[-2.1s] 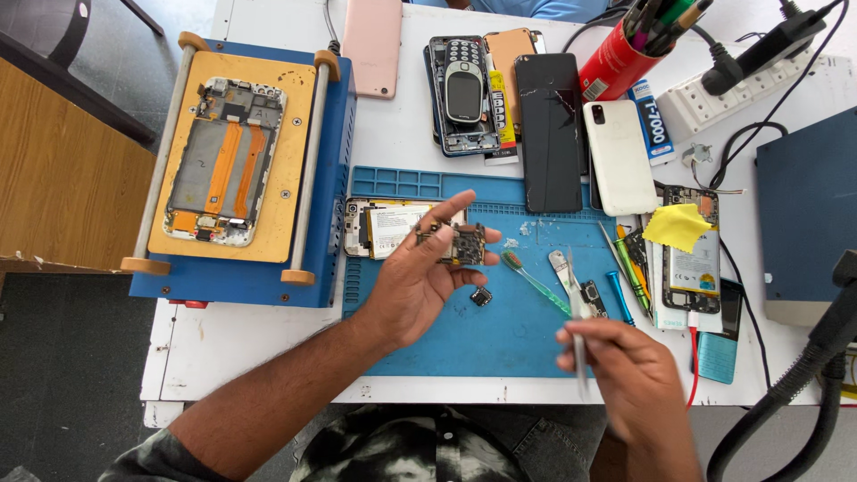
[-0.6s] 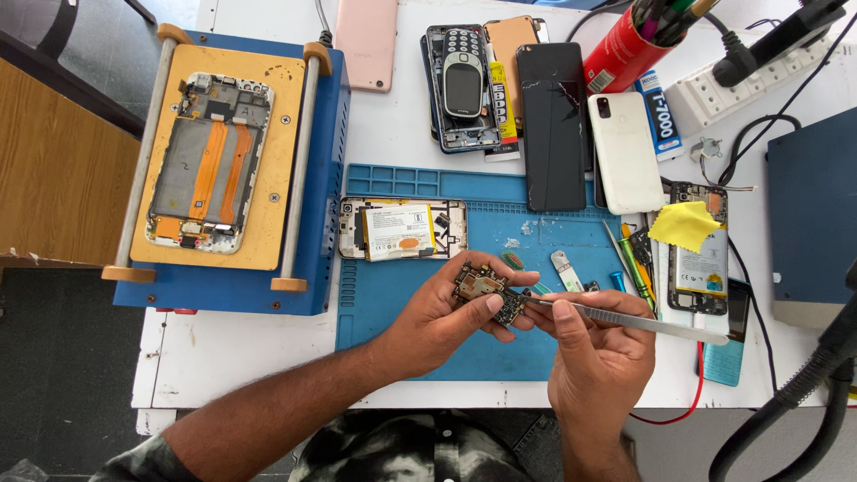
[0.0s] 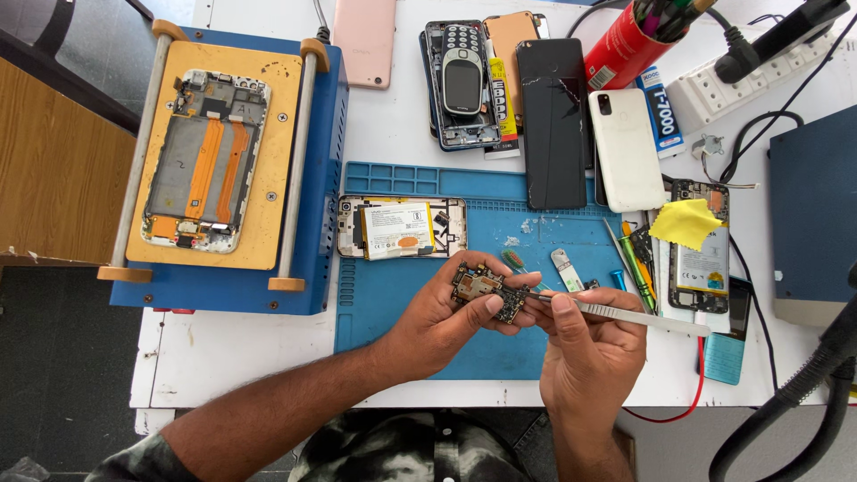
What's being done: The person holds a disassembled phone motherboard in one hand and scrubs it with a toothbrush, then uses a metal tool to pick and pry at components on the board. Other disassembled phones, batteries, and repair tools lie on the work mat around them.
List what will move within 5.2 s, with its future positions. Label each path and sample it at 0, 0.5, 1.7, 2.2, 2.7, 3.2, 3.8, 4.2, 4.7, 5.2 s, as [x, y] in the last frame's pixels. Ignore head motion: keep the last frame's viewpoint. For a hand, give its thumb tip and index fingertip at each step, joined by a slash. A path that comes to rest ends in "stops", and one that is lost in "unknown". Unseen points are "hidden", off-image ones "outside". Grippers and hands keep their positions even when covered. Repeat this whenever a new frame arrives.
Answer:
metal scalpel tool: [616, 313] [615, 317] [599, 308] [622, 312] [548, 338] [547, 330] [536, 318] [582, 314] [607, 310] [583, 310]
small black rubber strip: hidden hidden hidden hidden hidden hidden hidden [544, 314] [568, 316] [502, 336]
left hand: [494, 298]/[505, 276] [495, 300]/[507, 278] [497, 296]/[509, 279] [494, 294]/[506, 270] [499, 307]/[512, 275] [503, 315]/[518, 281] [499, 309]/[514, 279] [494, 292]/[511, 266] [490, 292]/[507, 267] [451, 252]/[497, 253]
right hand: [565, 302]/[582, 295] [563, 305]/[577, 298] [562, 303]/[570, 298] [603, 302]/[568, 304] [515, 306]/[526, 284] [522, 302]/[530, 292] [531, 301]/[528, 300] [547, 300]/[548, 304] [577, 316]/[569, 310] [547, 314]/[556, 322]

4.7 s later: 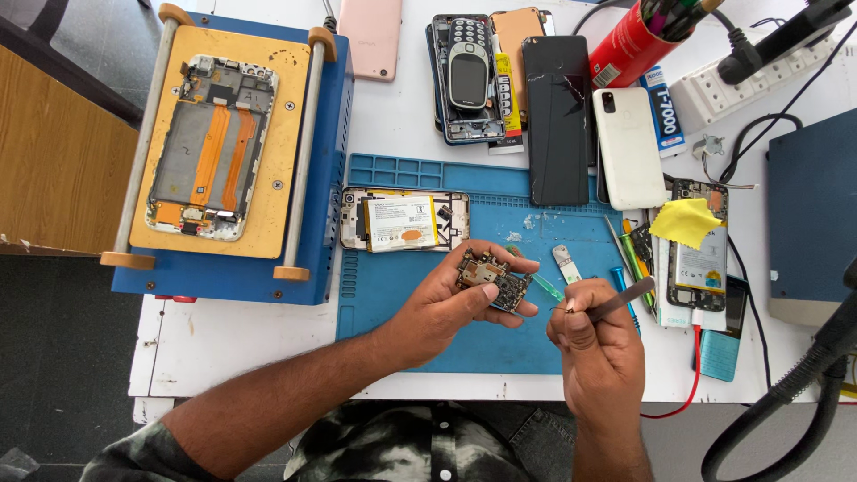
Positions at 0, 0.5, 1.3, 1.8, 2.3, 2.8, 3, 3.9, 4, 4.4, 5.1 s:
metal scalpel tool: [607, 307] [582, 306] [613, 321] [605, 332] [554, 385] [550, 380] [550, 379] [532, 382] [537, 382] [570, 384] [602, 365]
small black rubber strip: [568, 312] [502, 330] stops
left hand: [491, 287]/[508, 262] [454, 246]/[498, 248] [466, 260]/[515, 226] [472, 265]/[512, 242] [477, 276]/[509, 247] [481, 290]/[510, 251] [483, 292]/[512, 253] [489, 300]/[517, 256] stops
right hand: [576, 311]/[569, 306] [545, 310]/[554, 318] [631, 310]/[597, 311] [565, 327]/[568, 310] [518, 352]/[524, 342] [515, 347]/[518, 338] [514, 345]/[517, 336] [505, 350]/[508, 340] [507, 348]/[511, 338] [523, 340]/[533, 334] [547, 328]/[553, 320]

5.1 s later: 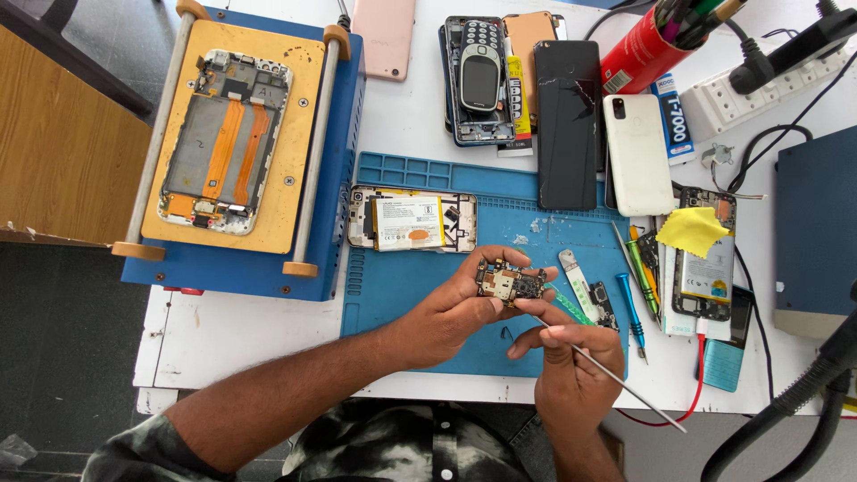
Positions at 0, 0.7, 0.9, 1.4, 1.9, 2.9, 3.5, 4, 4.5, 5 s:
phone motherboard: [510, 281] [488, 259] [480, 252] [465, 239] [474, 248] [473, 249] [473, 254] [466, 267] stops
metal scalpel tool: [605, 371] [651, 341] [643, 344] [533, 323] [542, 326] stops
green toothbrush: [570, 309] [570, 309] [570, 309] [570, 309] [576, 309] [529, 305] [517, 313] [521, 314] [493, 336] [486, 337]
left hand: [494, 303]/[525, 263] [471, 275]/[495, 234] [467, 260]/[484, 225] [444, 230]/[475, 205] [441, 219]/[488, 222] [456, 243]/[478, 225] [434, 230]/[480, 233] [443, 241]/[491, 235] [440, 222]/[489, 221] [451, 225]/[496, 213]
right hand: [551, 332]/[557, 324] [609, 320]/[603, 311] [594, 322]/[573, 320] [543, 331]/[543, 326] [564, 309]/[567, 295] [536, 340]/[518, 286] [522, 341]/[504, 288] [509, 337]/[505, 290] [501, 357]/[480, 308] [499, 357]/[479, 306]

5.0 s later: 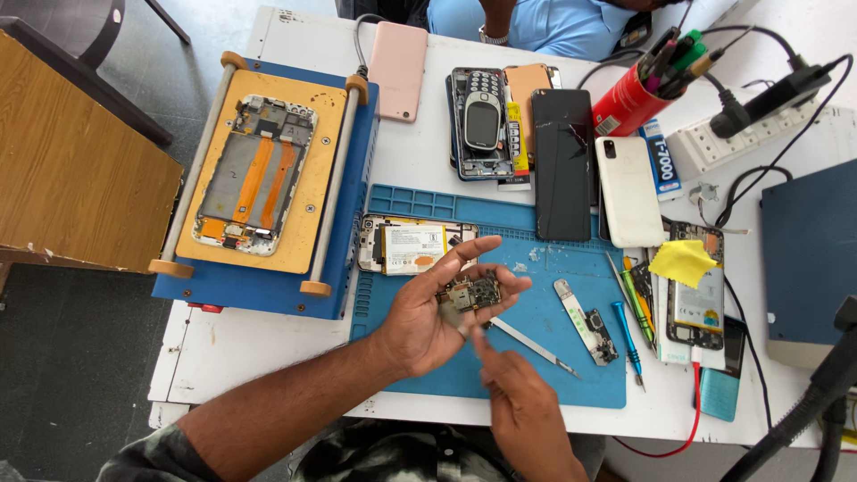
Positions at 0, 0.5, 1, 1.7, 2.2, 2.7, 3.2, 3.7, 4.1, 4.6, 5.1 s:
phone motherboard: [469, 293] [475, 300] [478, 310] [479, 312] [475, 308] [478, 310] [476, 303] [475, 304] [477, 308] [482, 312] [479, 336]
green toothbrush: [486, 351] [524, 345] [489, 369] [506, 363] [523, 362] [550, 380] [526, 368] [523, 368] [548, 380] [591, 351] [585, 348]
left hand: [454, 253]/[497, 242] [442, 247]/[511, 260] [430, 251]/[518, 271] [445, 255]/[519, 267] [437, 251]/[511, 259] [438, 250]/[515, 264] [442, 253]/[499, 265] [434, 253]/[495, 268] [435, 252]/[503, 269] [451, 257]/[499, 278] [440, 268]/[521, 280]
right hand: [500, 384]/[480, 333] [522, 369]/[525, 316] [500, 404]/[478, 345] [520, 403]/[503, 351] [532, 397]/[517, 362] [548, 399]/[556, 358] [533, 399]/[516, 348] [531, 400]/[517, 353] [545, 396]/[551, 354] [583, 363]/[595, 327] [584, 359]/[584, 333]

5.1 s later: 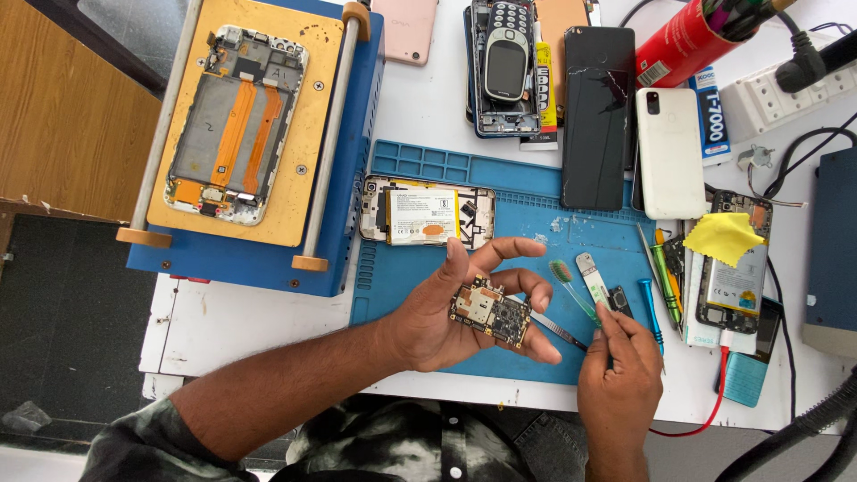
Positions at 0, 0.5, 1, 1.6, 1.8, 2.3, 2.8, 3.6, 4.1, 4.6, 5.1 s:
phone motherboard: [490, 312] [491, 319] [490, 303] [509, 322] [506, 321] [517, 330] [523, 342] [537, 343] [505, 254] [497, 247] [506, 266]
metal scalpel tool: [560, 331] [560, 331] [560, 331] [560, 331] [560, 331] [560, 331] [560, 331] [560, 331] [560, 331] [564, 324] [671, 345]
left hand: [450, 237]/[540, 253] [441, 251]/[548, 244] [441, 230]/[545, 233] [486, 248]/[561, 264] [472, 243]/[558, 259] [469, 249]/[562, 275] [480, 261]/[560, 287] [495, 278]/[578, 304] [456, 225]/[523, 219] [452, 217]/[517, 207] [499, 265]/[530, 234]
right hand: [598, 334]/[600, 306] [596, 336]/[596, 309] [587, 339]/[600, 316] [506, 350]/[538, 296] [509, 357]/[550, 304] [521, 362]/[561, 313] [532, 372]/[567, 320] [540, 375]/[588, 325] [579, 346]/[582, 329] [567, 331]/[573, 328] [663, 352]/[640, 344]

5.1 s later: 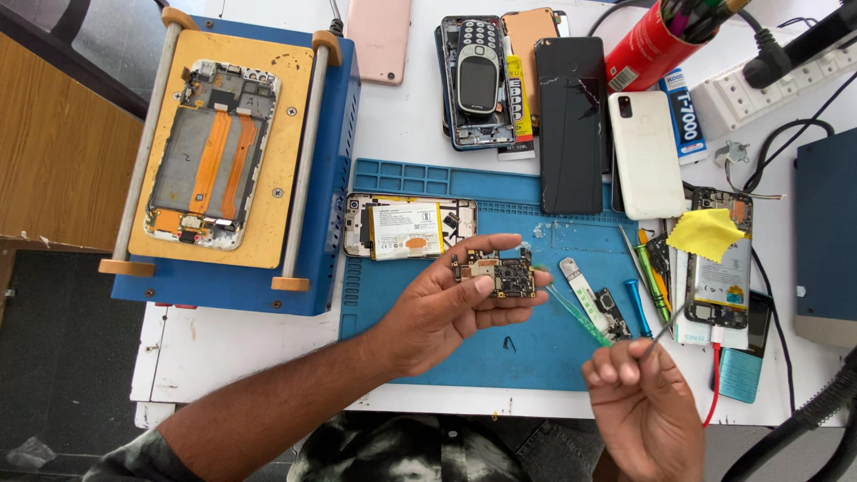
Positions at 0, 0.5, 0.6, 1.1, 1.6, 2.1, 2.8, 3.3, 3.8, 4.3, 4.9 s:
phone motherboard: [493, 274] [496, 278] [497, 278] [508, 287] [502, 296] stops
metal scalpel tool: [652, 344] [682, 334] [660, 352] [644, 339] [639, 339] [631, 326] [620, 327] [618, 323] [584, 381] [563, 386] [608, 366]
left hand: [485, 274]/[515, 242] [491, 284]/[519, 242] [491, 285]/[518, 241] [502, 293]/[517, 274] [503, 292]/[503, 267] [508, 298]/[523, 254] [508, 306]/[519, 270] [504, 298]/[512, 268] [499, 293]/[513, 265] [501, 294]/[513, 265] [499, 296]/[509, 253]
right hand: [657, 352]/[633, 345] [673, 349]/[649, 382] [673, 355]/[639, 385] [602, 333]/[607, 321] [576, 313]/[589, 301] [574, 308]/[585, 294] [560, 303]/[570, 296] [555, 304]/[558, 294] [541, 332]/[550, 321] [533, 341]/[539, 331] [562, 331]/[573, 322]

